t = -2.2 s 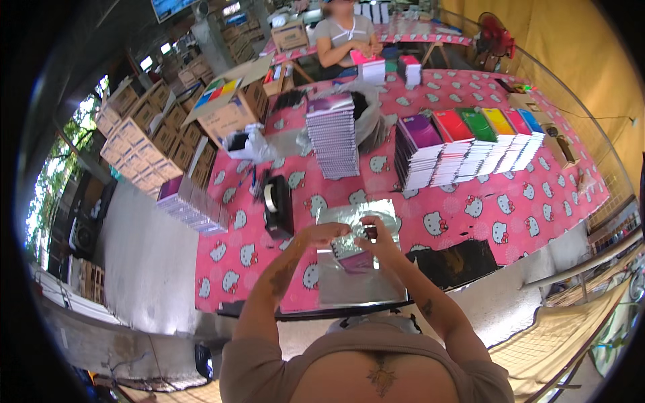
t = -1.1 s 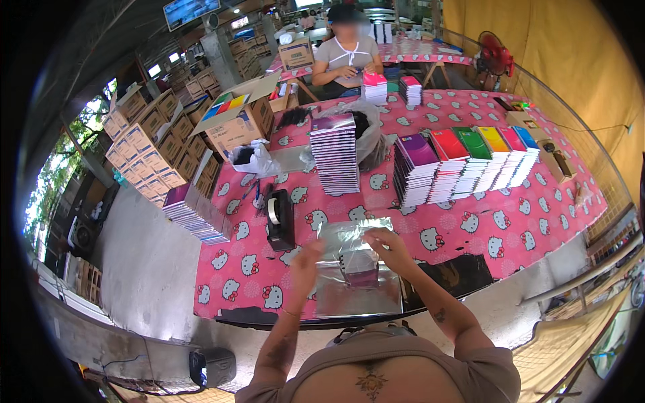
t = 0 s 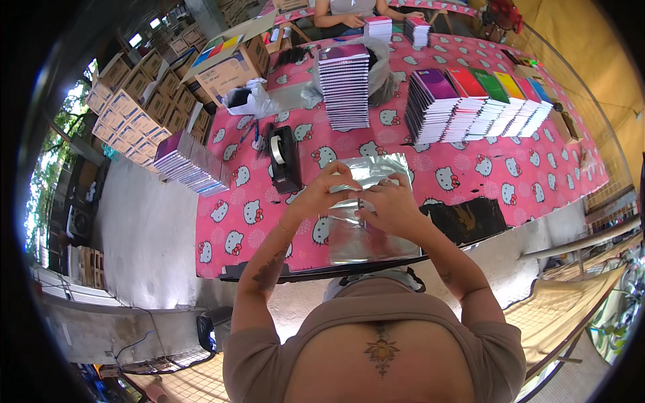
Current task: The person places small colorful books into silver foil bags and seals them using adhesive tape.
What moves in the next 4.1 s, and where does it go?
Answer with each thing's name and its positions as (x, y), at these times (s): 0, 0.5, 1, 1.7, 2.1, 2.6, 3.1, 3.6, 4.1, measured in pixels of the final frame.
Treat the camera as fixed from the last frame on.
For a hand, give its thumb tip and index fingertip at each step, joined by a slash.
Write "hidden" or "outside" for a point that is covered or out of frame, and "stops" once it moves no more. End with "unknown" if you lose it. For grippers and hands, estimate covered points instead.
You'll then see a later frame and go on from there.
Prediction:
wrapped pack of purple notebooks: (373, 214) (378, 211) (380, 207) (388, 205) (386, 209) (380, 211) (379, 201) (374, 208) (376, 206)
left hand: (353, 195)/(359, 187) (380, 194)/(385, 188) (364, 197)/(365, 185) (385, 196)/(383, 153) (387, 209)/(391, 192) (372, 216)/(373, 192) (372, 199)/(369, 183) (278, 175)/(274, 178) (287, 180)/(285, 180)
right hand: (361, 216)/(361, 195) (387, 230)/(377, 204) (377, 185)/(371, 178) (384, 166)/(382, 144) (403, 165)/(392, 139) (388, 209)/(379, 195) (382, 198)/(381, 173) (377, 195)/(380, 185) (384, 193)/(387, 182)

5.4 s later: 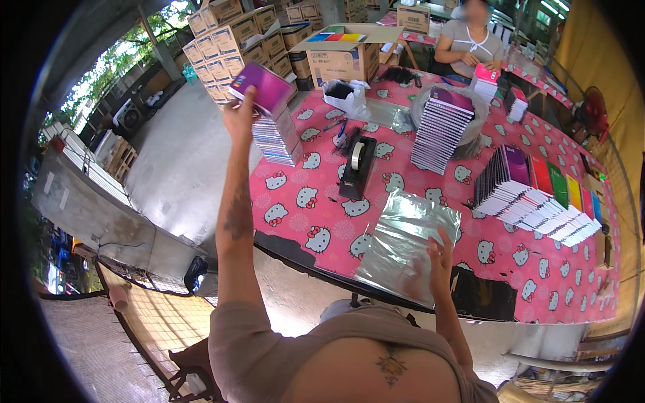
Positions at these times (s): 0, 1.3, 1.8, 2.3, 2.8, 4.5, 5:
wrapped pack of purple notebooks: (262, 89) (286, 91) stops
blue spiral notebook: (597, 208) (597, 208) (607, 225) (552, 275) (588, 283) stops
pink spiral notebook: (587, 201) (587, 201) (599, 206) (617, 225) (606, 287) (606, 287) hidden
yellow spiral notebook: (574, 193) (574, 193) (574, 193) (574, 193) (590, 202) (625, 276) (625, 276)
red spiral notebook: (541, 175) (541, 175) (541, 175) (541, 175) (541, 175) (541, 175) (547, 279)
left hand: (252, 90)/(242, 101) (487, 186)/(487, 178) (581, 218)/(589, 209) (589, 220)/(598, 213) (548, 251)/(548, 241) (540, 227)/(549, 208) (528, 302)/(539, 287)
right hand: (431, 247)/(440, 231) (556, 263)/(568, 253) (596, 238)/(600, 231) (534, 282)/(538, 272) (566, 225)/(575, 211) (582, 221)/(587, 211) (538, 269)/(540, 260)

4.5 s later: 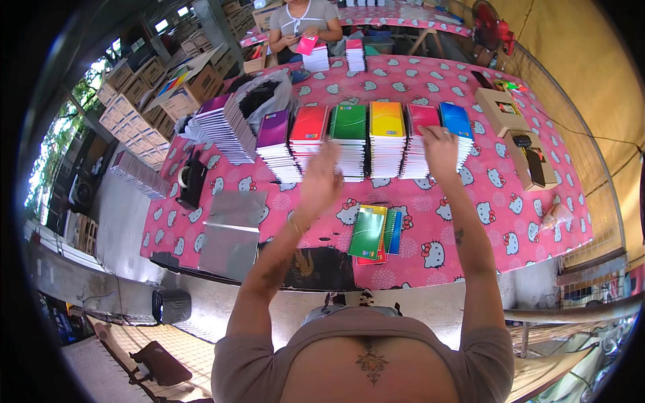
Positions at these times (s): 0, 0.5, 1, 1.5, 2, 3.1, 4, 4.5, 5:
red spiral notebook: (309, 123) (373, 235) (368, 238) (368, 238) hidden hidden hidden hidden hidden
yellow spiral notebook: (387, 119) (387, 119) (376, 133) (379, 229) hidden hidden hidden hidden hidden
purple spiral notebook: (273, 128) (273, 128) (259, 138) (353, 238) (345, 237) hidden hidden hidden hidden
bundle of assorted spiral notebooks: hidden hidden hidden hidden (344, 244) (296, 264) (236, 242) (234, 229) (236, 232)
left hand: (336, 178)/(333, 153) (369, 265)/(374, 245) (255, 160)/(251, 146) (349, 211)/(341, 205) (317, 267)/(314, 237) (296, 283)/(289, 248) (225, 233)/(232, 236) (216, 219)/(220, 226) (214, 223)/(219, 230)
right hand: (421, 142)/(423, 126) (393, 219)/(388, 209) (397, 147)/(393, 137) (394, 223)/(395, 218) (345, 232)/(344, 233) (283, 279)/(304, 251) (246, 245)/(249, 242) (250, 226)/(253, 236) (248, 231)/(258, 238)

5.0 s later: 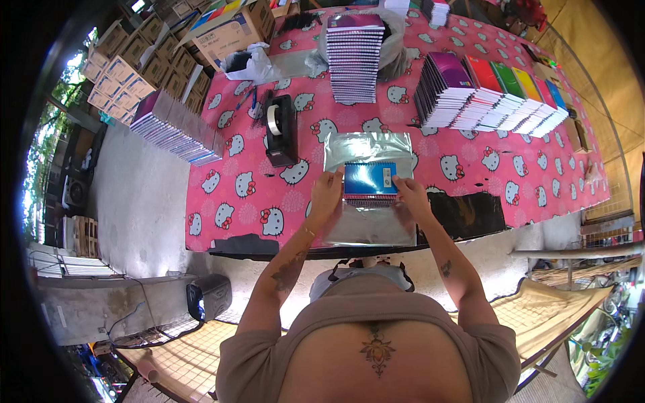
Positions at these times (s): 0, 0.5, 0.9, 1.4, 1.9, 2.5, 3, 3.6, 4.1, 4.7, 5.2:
shiny clear wrapping sheet: (369, 196) (367, 204) (370, 200) (369, 200) (369, 196) (372, 184) (371, 182) (370, 186) (376, 185) (368, 183) (365, 183)
left hand: (340, 171)/(337, 181) (331, 196)/(327, 197) (350, 187)/(351, 187) (340, 229)/(338, 224) (339, 200)/(337, 198) (362, 140)/(358, 140) (367, 143)/(367, 135) (372, 189)/(375, 179) (371, 191)/(380, 176) (285, 166)/(280, 160) (269, 166)/(272, 166)
right hand: (395, 178)/(394, 186) (401, 204)/(402, 195) (391, 190)/(398, 180) (392, 235)/(389, 231) (392, 217)/(389, 206) (359, 216)/(363, 192) (364, 215)/(362, 193) (363, 214)/(363, 195) (418, 167)/(417, 156) (383, 206)/(381, 186) (381, 202)/(381, 188)

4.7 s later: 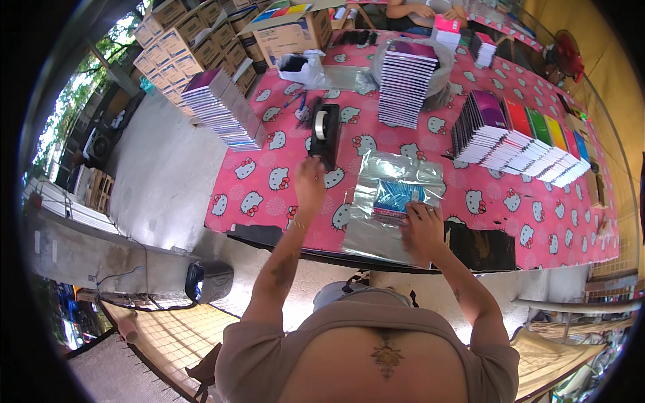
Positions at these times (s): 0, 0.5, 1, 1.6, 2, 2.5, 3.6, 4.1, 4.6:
bundle of assorted spiral notebooks: (399, 198) (397, 199) (395, 198) (397, 204) (397, 203) (395, 205) (395, 207) stops
left hand: (323, 169)/(319, 163) (307, 166)/(309, 167) (398, 198)/(383, 205) (383, 209)/(385, 198) (317, 162)/(310, 152) (313, 161)/(310, 163) (409, 186)/(411, 157) (383, 193)/(386, 178) (385, 196)/(388, 185)
right hand: (406, 226)/(408, 206) (406, 221)/(408, 207) (403, 224)/(405, 208) (413, 152)/(402, 168) (411, 209)/(413, 201) (390, 207)/(390, 192) (400, 224)/(398, 202) (399, 197)/(396, 179) (397, 205)/(395, 189)

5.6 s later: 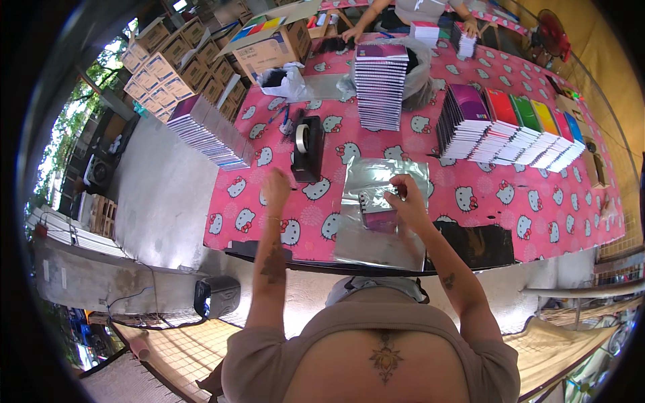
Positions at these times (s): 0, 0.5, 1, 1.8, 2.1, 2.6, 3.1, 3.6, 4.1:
bundle of assorted spiral notebooks: (379, 209) (376, 208) (379, 225) (379, 215) (382, 218) (378, 219) (381, 216) (382, 217) (383, 223)
left hand: (284, 174)/(282, 174) (378, 186)/(369, 187) (393, 212)/(385, 184) (295, 165)/(292, 162) (304, 173)/(306, 176) (362, 201)/(369, 191) (383, 199)/(389, 196) (372, 202)/(376, 185) (372, 221)/(379, 207)
right hand: (386, 195)/(393, 183) (383, 195)/(390, 182) (384, 229)/(375, 229) (387, 205)/(389, 188) (373, 221)/(374, 209) (361, 218)/(364, 200) (390, 237)/(384, 213) (384, 193)/(382, 177) (391, 217)/(386, 198)

